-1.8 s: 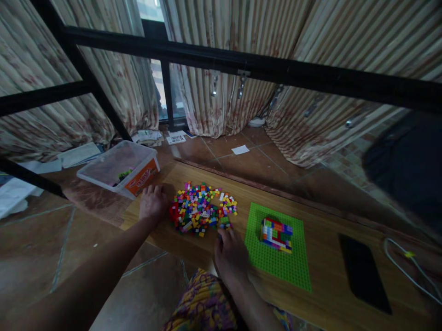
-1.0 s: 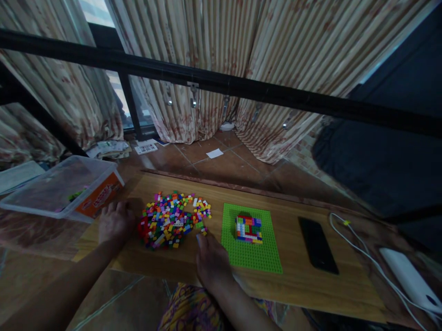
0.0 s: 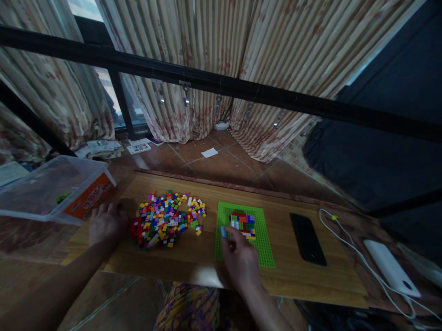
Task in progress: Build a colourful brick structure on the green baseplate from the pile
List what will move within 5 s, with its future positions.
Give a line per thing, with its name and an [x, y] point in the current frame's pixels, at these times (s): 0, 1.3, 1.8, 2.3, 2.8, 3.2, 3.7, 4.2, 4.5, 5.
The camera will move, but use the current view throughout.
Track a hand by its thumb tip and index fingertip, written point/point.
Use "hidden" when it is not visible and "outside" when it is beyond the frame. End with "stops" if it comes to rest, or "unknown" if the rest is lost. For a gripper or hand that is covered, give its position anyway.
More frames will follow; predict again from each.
light blue brick: [224, 232] [245, 226] [245, 226] [245, 226] [245, 226] [244, 225] [245, 228] stops
right hand: [227, 239]/[225, 230] [247, 229]/[248, 229] [246, 228]/[247, 234] [245, 228]/[246, 235] [245, 227]/[247, 235] [245, 228]/[246, 234] [270, 232]/[265, 242] [207, 266]/[203, 272] [204, 244]/[201, 241] [197, 236]/[197, 233]

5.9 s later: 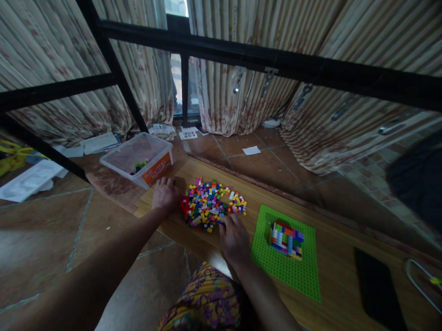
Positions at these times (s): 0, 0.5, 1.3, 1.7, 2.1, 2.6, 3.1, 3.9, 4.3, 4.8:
dark blue brick: [221, 222] [229, 225] [302, 246] [290, 236] [289, 236] [300, 237] [296, 236] [296, 237] [296, 244] [296, 244]
right hand: [223, 224]/[220, 225] [232, 227]/[226, 225] [305, 245]/[303, 243] [292, 238]/[289, 236] [289, 237]/[288, 237] [306, 237]/[306, 239] [295, 234]/[300, 237] [295, 234]/[293, 236] [325, 249]/[317, 248] [237, 250]/[234, 251]

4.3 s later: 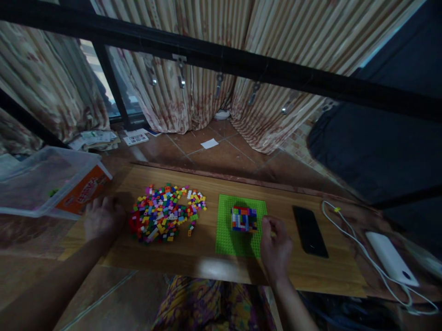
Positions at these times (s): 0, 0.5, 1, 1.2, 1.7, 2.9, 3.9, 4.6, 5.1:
green brick: [193, 217] [193, 217] [193, 217] [193, 220] [196, 221] [244, 224] [249, 225] [246, 221] [242, 222]
right hand: [267, 220]/[263, 221] [198, 252]/[196, 254] [195, 231]/[192, 227] [198, 223]/[192, 216] [199, 223]/[194, 221] [240, 218]/[240, 222] [244, 223]/[247, 212] [243, 223]/[240, 216] [237, 227]/[235, 220]

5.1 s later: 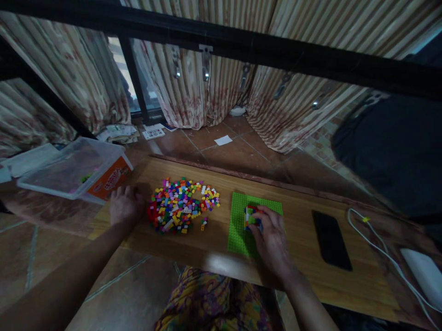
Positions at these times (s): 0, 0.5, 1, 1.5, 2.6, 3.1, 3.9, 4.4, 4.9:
green brick: [257, 222] [211, 239] hidden hidden hidden hidden [209, 237] stops
long yellow brick: hidden hidden hidden [194, 218] [196, 219] [200, 215] [201, 221] [190, 233] [191, 231]
right hand: [252, 226]/[249, 219] [211, 242]/[207, 238] [198, 221]/[193, 219] [197, 219]/[192, 220] [198, 221]/[194, 221] [204, 219]/[197, 215] [205, 224]/[201, 225] [197, 234]/[193, 233] [197, 232]/[191, 233]

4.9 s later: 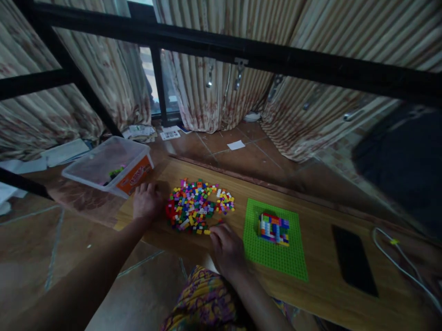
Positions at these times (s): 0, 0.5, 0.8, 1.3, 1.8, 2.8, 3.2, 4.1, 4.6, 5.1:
long yellow brick: [207, 232] [213, 229] [230, 230] [275, 226] [273, 223] [270, 222] [269, 222] [268, 221] [267, 223] [267, 225]
right hand: [213, 233]/[208, 234] [219, 231]/[212, 230] [238, 234]/[229, 230] [280, 229]/[273, 226] [277, 226]/[271, 223] [274, 224]/[269, 226] [275, 224]/[270, 222] [273, 218]/[292, 212] unknown

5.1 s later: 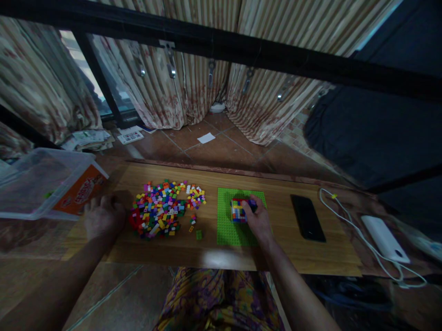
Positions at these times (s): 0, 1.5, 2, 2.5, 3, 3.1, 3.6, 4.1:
right hand: [245, 202]/[250, 196] [197, 260]/[190, 259] [197, 261]/[190, 261] [197, 261]/[189, 261] [199, 252]/[201, 241] [197, 248]/[202, 231] [196, 240]/[196, 235] [196, 246]/[192, 236]

